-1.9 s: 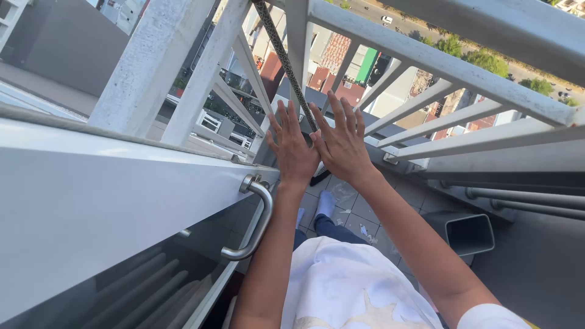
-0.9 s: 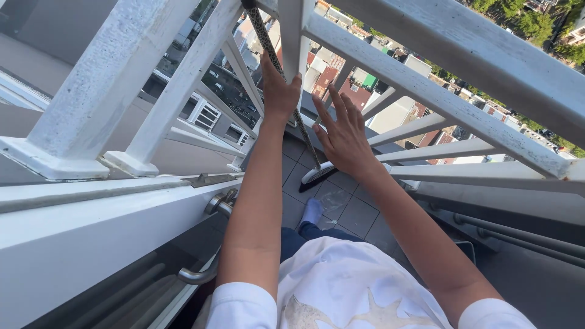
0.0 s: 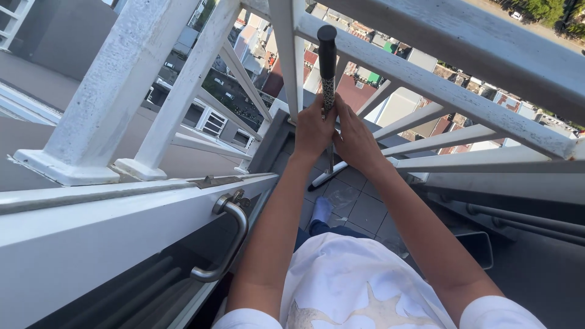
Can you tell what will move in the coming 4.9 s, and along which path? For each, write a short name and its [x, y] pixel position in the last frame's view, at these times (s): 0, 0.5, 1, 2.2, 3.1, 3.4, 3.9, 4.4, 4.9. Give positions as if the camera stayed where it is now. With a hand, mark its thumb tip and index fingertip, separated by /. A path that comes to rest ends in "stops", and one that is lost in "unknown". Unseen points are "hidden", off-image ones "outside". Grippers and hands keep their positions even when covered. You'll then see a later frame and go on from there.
broom with patterned handle and black bristles: [328, 105] [352, 146] [362, 199] [387, 243] [424, 328] [401, 315] [414, 319] outside outside
left hand: [337, 105]/[330, 102] [361, 151]/[359, 148] [370, 205]/[367, 202] [390, 252]/[389, 246] outside outside outside outside outside
right hand: [334, 132]/[339, 91] [350, 160]/[359, 140] [358, 204]/[369, 195] [380, 247]/[391, 235] [382, 288]/[396, 282] [364, 282]/[373, 283] [375, 287]/[387, 283] [435, 327]/[468, 328] outside

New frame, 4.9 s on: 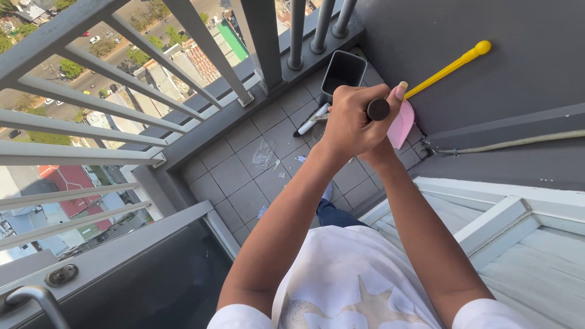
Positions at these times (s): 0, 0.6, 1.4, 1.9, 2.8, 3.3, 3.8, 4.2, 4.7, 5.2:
broom with patterned handle and black bristles: [355, 113] [375, 81] [356, 89] [308, 129] [340, 133] [395, 115] [443, 138] [440, 165] [417, 198] [383, 244]
left hand: [403, 89]/[383, 118] [449, 63]/[420, 90] [414, 73]/[391, 101] [341, 117]/[322, 145] [374, 101]/[355, 134] [459, 80]/[430, 112] [519, 119]/[467, 145] [512, 160]/[458, 166] [477, 219]/[440, 202] [429, 284]/[398, 247]
right hand: [332, 130]/[341, 102] [369, 87]/[367, 78] [349, 103]/[350, 86] [307, 138]/[316, 126] [331, 143]/[345, 126] [363, 135]/[382, 120] [388, 150]/[409, 141] [397, 165]/[412, 166] [375, 187]/[385, 192] [351, 223]/[357, 228]

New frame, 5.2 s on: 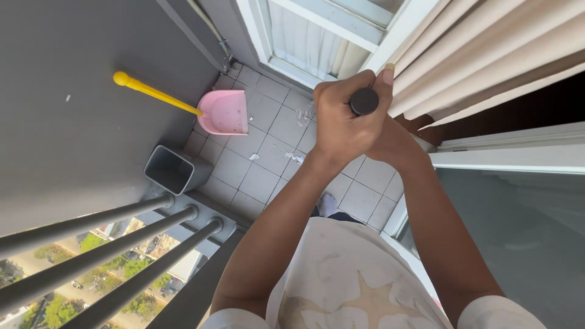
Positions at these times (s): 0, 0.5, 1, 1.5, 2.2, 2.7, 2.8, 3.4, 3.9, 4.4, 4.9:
broom with patterned handle and black bristles: [361, 108] [405, 143] [415, 167] [419, 162] [402, 150] [394, 154] [391, 153] [372, 152] [367, 153] [395, 158] [413, 169]
left hand: [391, 71]/[366, 110] [451, 122]/[426, 151] [460, 156]/[430, 177] [438, 156]/[427, 168] [423, 152]/[406, 164] [419, 161]/[394, 165] [415, 159]/[388, 164] [397, 160]/[370, 163] [389, 162]/[363, 169] [409, 170]/[395, 182] [430, 179]/[410, 189]
right hand: [350, 134]/[352, 126] [390, 159]/[392, 151] [405, 177]/[410, 168] [406, 166]/[409, 157] [390, 154]/[391, 152] [385, 158]/[384, 153] [384, 156]/[383, 151] [363, 161]/[366, 162] [365, 158]/[366, 152] [378, 168]/[385, 152] [383, 167]/[389, 161]

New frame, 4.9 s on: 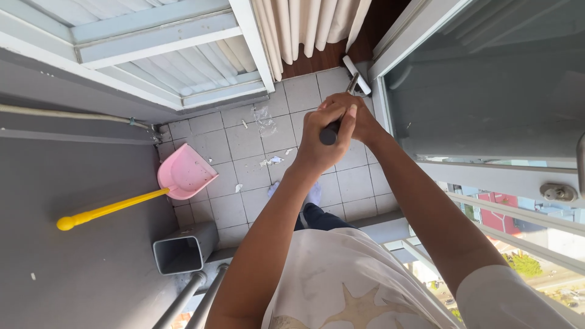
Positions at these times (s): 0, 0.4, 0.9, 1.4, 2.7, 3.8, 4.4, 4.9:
broom with patterned handle and black bristles: [343, 108] [350, 112] [334, 112] [305, 122] [276, 117] [289, 128] [281, 142] [280, 151]
left hand: [354, 110]/[347, 131] [367, 117]/[365, 125] [352, 114]/[346, 130] [313, 123]/[304, 141] [272, 118]/[271, 142] [290, 136]/[286, 156] [282, 152]/[284, 164] [284, 165]/[283, 172]
right hand: [324, 123]/[325, 114] [332, 125]/[337, 124] [328, 116]/[330, 119] [309, 116]/[308, 127] [266, 121]/[280, 126] [280, 125]/[298, 135] [269, 136]/[285, 146] [292, 134]/[285, 143]

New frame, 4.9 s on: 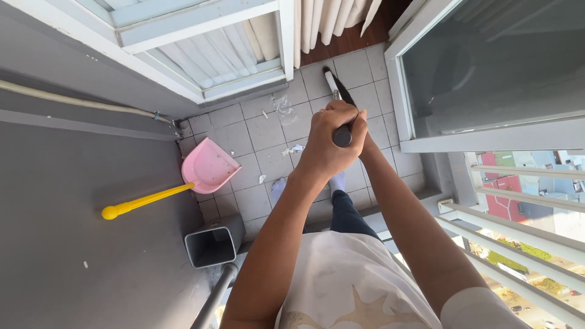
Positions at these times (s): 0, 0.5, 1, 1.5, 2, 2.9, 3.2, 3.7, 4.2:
broom with patterned handle and black bristles: [340, 114] [313, 113] [303, 107] [302, 111] [309, 117] [288, 122] [280, 129] [296, 124] [301, 125]
left hand: [364, 116]/[360, 126] [323, 115]/[316, 135] [303, 118]/[298, 139] [317, 132]/[298, 148] [326, 126]/[316, 141] [301, 114]/[291, 138] [292, 122]/[283, 145] [298, 121]/[297, 139] [307, 130]/[302, 143]
right hand: [342, 102]/[334, 113] [300, 112]/[316, 119] [290, 116]/[308, 123] [292, 124]/[305, 129] [305, 121]/[309, 127] [279, 132]/[282, 130] [280, 131]/[291, 136] [288, 133]/[299, 133] [290, 136]/[302, 139]

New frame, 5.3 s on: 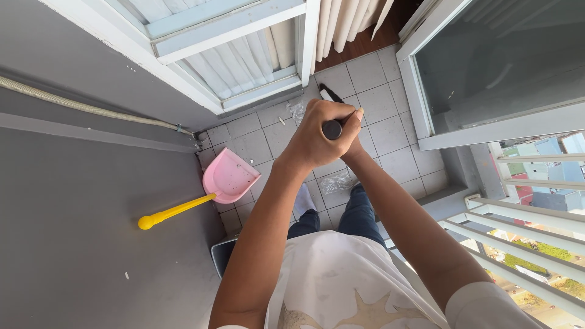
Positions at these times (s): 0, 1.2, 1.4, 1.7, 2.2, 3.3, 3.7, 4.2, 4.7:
broom with patterned handle and black bristles: [333, 120] [326, 119] [336, 120] [344, 115] [343, 121] [326, 121] [328, 119] [321, 127] [328, 115]
left hand: [359, 117]/[346, 136] [353, 106]/[340, 131] [356, 111]/[354, 127] [357, 121]/[345, 139] [360, 130]/[357, 138] [357, 119]/[341, 140] [366, 115]/[338, 141] [354, 109]/[336, 139] [340, 101]/[333, 122]
right hand: [319, 124]/[323, 129] [315, 128]/[326, 132] [323, 128]/[338, 132] [328, 124]/[342, 128] [326, 131]/[337, 135] [312, 129]/[318, 133] [304, 128]/[295, 106] [307, 126]/[315, 124] [318, 124]/[327, 119]

